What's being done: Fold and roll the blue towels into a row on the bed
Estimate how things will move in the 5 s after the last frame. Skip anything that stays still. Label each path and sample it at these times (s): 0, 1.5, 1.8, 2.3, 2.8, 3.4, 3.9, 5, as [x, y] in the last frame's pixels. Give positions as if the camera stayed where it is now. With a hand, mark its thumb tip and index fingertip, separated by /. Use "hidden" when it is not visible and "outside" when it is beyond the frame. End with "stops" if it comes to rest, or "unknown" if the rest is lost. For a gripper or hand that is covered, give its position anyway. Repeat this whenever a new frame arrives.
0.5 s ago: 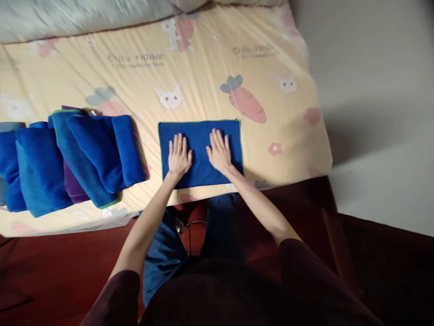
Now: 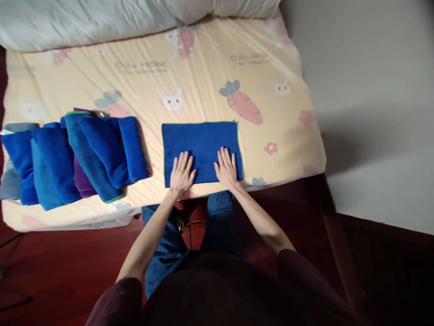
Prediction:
left hand: [196, 171]/[194, 156] [172, 183]/[179, 175] [167, 183]/[175, 174] [163, 181]/[168, 176] [164, 178]/[163, 176] [164, 178]/[163, 179] [165, 178]/[164, 177] [173, 185]/[178, 176]
right hand: [215, 165]/[217, 151] [239, 175]/[228, 170] [242, 173]/[231, 168] [241, 168]/[239, 167] [242, 165]/[243, 166] [242, 163]/[243, 164] [241, 162]/[242, 163] [233, 172]/[231, 168]

